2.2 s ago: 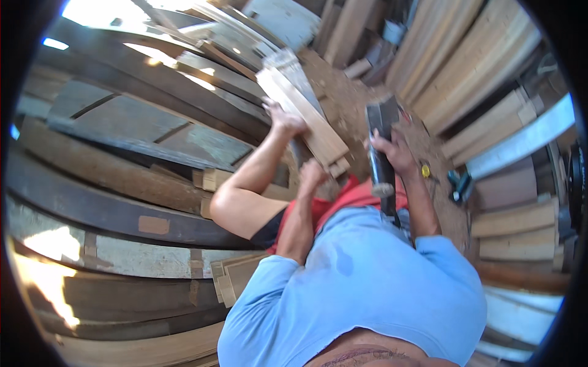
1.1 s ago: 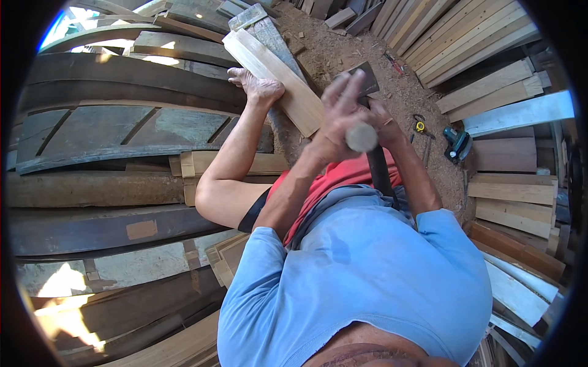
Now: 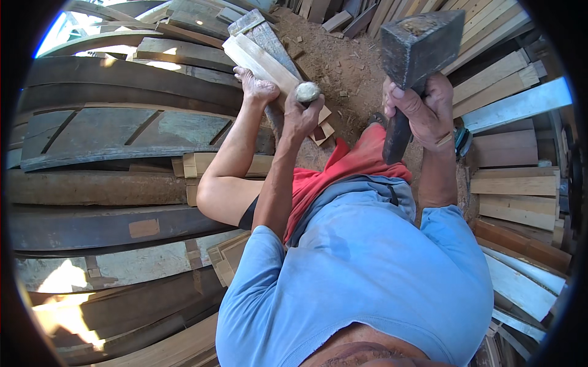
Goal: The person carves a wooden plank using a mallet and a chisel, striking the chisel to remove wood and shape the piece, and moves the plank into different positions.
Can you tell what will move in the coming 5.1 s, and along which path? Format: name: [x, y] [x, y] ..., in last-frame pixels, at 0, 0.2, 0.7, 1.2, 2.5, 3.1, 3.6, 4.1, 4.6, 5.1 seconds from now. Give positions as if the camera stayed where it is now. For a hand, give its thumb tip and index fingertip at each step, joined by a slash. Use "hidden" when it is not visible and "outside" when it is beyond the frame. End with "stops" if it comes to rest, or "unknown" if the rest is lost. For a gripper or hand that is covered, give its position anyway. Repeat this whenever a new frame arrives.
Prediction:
dark square-headed mallet: [418, 61] [444, 61] [465, 69] [456, 63] [461, 56] [449, 53] [391, 77] [395, 84] [391, 100] [451, 66]
chisel with worn round handle end: [306, 96] [337, 89] [358, 89] [364, 84] [362, 85] [363, 80] [365, 91] [362, 101] [344, 102] [353, 89]
left hand: [325, 96]/[318, 90] [352, 89]/[345, 84] [370, 93]/[364, 88] [376, 88]/[369, 83] [374, 88]/[370, 85] [374, 83]/[369, 81] [375, 95]/[372, 88] [369, 106]/[371, 96] [353, 108]/[352, 102] [365, 93]/[361, 90]
right hand: [392, 86]/[390, 83] [414, 75]/[413, 72] [450, 74]/[446, 68] [431, 65]/[431, 70] [436, 57]/[436, 65] [430, 56]/[430, 60] [389, 86]/[397, 91] [391, 89]/[397, 97] [382, 117]/[385, 114] [428, 69]/[429, 77]

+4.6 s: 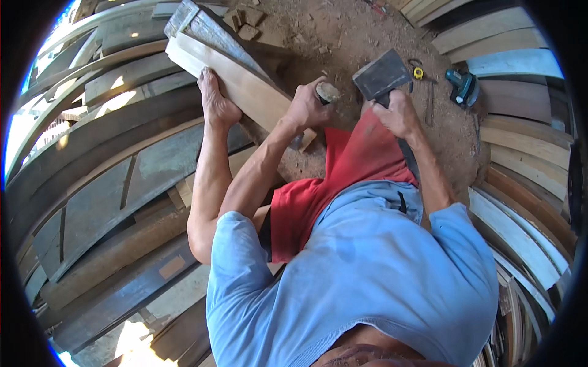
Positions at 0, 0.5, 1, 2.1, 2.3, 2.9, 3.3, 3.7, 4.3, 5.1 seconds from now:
dark square-headed mallet: [382, 79] [469, 51] [452, 41] [381, 98] [386, 93] [364, 101] [349, 102] [351, 105] [356, 103] [333, 124]
chisel with worn round handle end: [322, 96] [330, 81] [341, 92] [392, 137] [397, 137] [382, 144] [372, 148] [370, 148] [375, 150] [357, 168]
pale wooden plank with tenon: [241, 85] [241, 85] [241, 85] [236, 88] [236, 84] [229, 101] [231, 99] [235, 96] [222, 89] [218, 85]
left hand: [335, 101]/[333, 93] [347, 84]/[340, 79] [350, 101]/[348, 87] [295, 98]/[249, 92] [289, 93]/[244, 99] [260, 121]/[247, 100] [266, 113]/[240, 100] [285, 126]/[252, 110] [263, 111]/[252, 101] [274, 107]/[242, 100]
right hand: [374, 106]/[377, 98] [435, 56]/[435, 63] [408, 49]/[411, 60] [381, 113]/[367, 109] [389, 114]/[377, 110] [366, 119]/[358, 115] [354, 125]/[346, 119] [352, 128]/[349, 122] [360, 130]/[353, 121] [331, 151]/[335, 142]

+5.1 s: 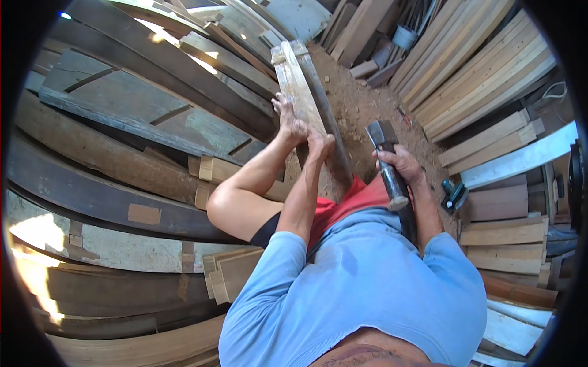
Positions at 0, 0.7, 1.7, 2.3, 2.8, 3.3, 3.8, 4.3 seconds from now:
dark square-headed mallet: [384, 138] [367, 115] [391, 126] [368, 110] [383, 113] [400, 118] [398, 109] [371, 108]
chisel with worn round handle end: [389, 176] [376, 152] [391, 165] [392, 144] [401, 150] [399, 166] [395, 169] [376, 166]
pale wooden plank with tenon: [301, 99] [299, 96] [303, 101] [321, 92] [335, 94] [310, 100] [303, 103] [303, 102]
left hand: [327, 138]/[305, 123] [326, 140]/[305, 126] [329, 138]/[309, 123] [356, 134]/[327, 122] [365, 141]/[334, 126] [337, 137]/[309, 125] [329, 139]/[314, 128] [327, 142]/[312, 128]
right hand: [379, 153]/[377, 156] [364, 129]/[361, 132] [382, 139]/[382, 139] [379, 122]/[371, 127] [386, 122]/[375, 124] [394, 132]/[386, 131] [391, 129]/[382, 128] [365, 128]/[360, 130]

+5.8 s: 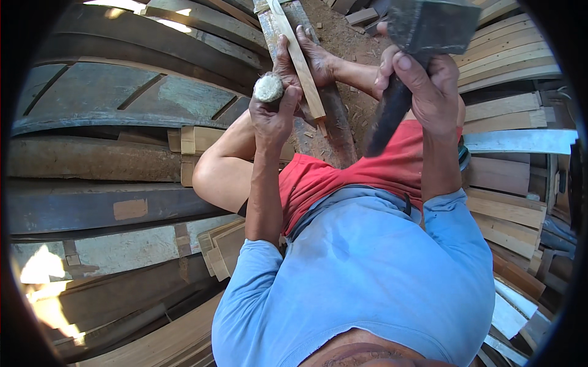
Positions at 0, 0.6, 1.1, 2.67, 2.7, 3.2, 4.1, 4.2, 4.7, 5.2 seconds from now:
dark square-headed mallet: [426, 39] [437, 47] [434, 45] [449, 44] [448, 44] [445, 43] [333, 83] [343, 70] [373, 42] [366, 41]
chisel with worn round handle end: [269, 93] [277, 106] [278, 108] [286, 107] [286, 108] [286, 109] [286, 106] [280, 109] [282, 109] [276, 113]
left hand: [289, 87]/[288, 85] [298, 95]/[296, 100] [298, 97]/[296, 101] [307, 100]/[305, 103] [306, 99]/[304, 103] [304, 99]/[305, 103] [309, 104]/[301, 93] [298, 99]/[294, 96] [300, 97]/[299, 99] [294, 101]/[292, 103]
right hand: [398, 55]/[379, 28] [405, 66]/[390, 28] [402, 66]/[385, 30] [400, 57]/[399, 31] [399, 56]/[399, 31] [399, 64]/[395, 54] [339, 118]/[337, 101] [341, 109]/[336, 92] [348, 86]/[339, 72] [336, 82]/[327, 66]

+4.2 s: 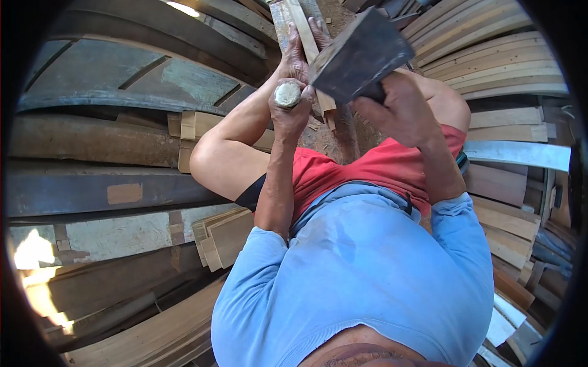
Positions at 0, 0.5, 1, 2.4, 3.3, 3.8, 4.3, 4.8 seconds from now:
dark square-headed mallet: [362, 62] [401, 38] [394, 36] [317, 34] [300, 69] [343, 61] [462, 66] [508, 95]
chisel with worn round handle end: [288, 97] [291, 97] [284, 101] [282, 98] [303, 99] [308, 94] [324, 70] [348, 74]
left hand: [307, 89]/[304, 85] [310, 87]/[309, 88] [304, 90]/[302, 92] [304, 91]/[300, 89] [322, 88]/[319, 85] [327, 86]/[318, 74] [355, 71]/[346, 66] [372, 77]/[362, 74]
right hand: [357, 101]/[352, 84] [370, 78]/[363, 63] [359, 72]/[352, 55] [324, 73]/[318, 56] [326, 78]/[323, 64] [352, 92]/[345, 79] [426, 81]/[425, 78] [472, 98]/[472, 75]

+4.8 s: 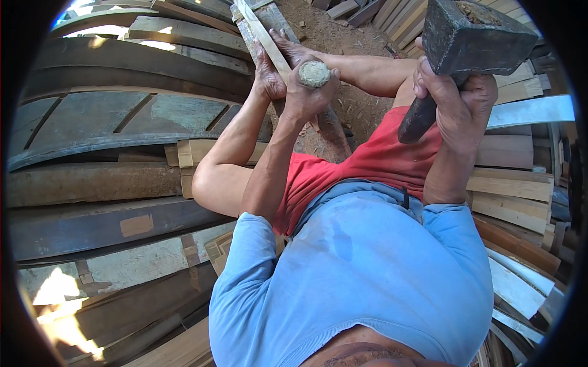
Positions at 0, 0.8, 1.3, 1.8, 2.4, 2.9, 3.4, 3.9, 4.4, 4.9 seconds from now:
dark square-headed mallet: [469, 50] [465, 47] [357, 46] [326, 77] [429, 40] [351, 58] [329, 62] [317, 62] [322, 75] [413, 28]
chisel with worn round handle end: [312, 77] [312, 79] [303, 93] [308, 109] [312, 81] [327, 88] [309, 102] [298, 103] [301, 118] [305, 85]
left hand: [337, 74]/[327, 73] [336, 76]/[326, 73] [326, 89]/[318, 85] [331, 105]/[327, 89] [336, 77]/[326, 76] [345, 86]/[338, 78] [328, 94]/[320, 92] [321, 102]/[316, 95] [323, 105]/[318, 101] [330, 80]/[320, 80]
right hand: [428, 66]/[422, 42] [418, 64]/[417, 60] [355, 77]/[359, 66] [339, 108]/[342, 94] [402, 66]/[400, 49] [362, 85]/[370, 75] [342, 81]/[349, 73] [328, 92]/[335, 83] [336, 94]/[335, 82] [389, 54]/[385, 37]

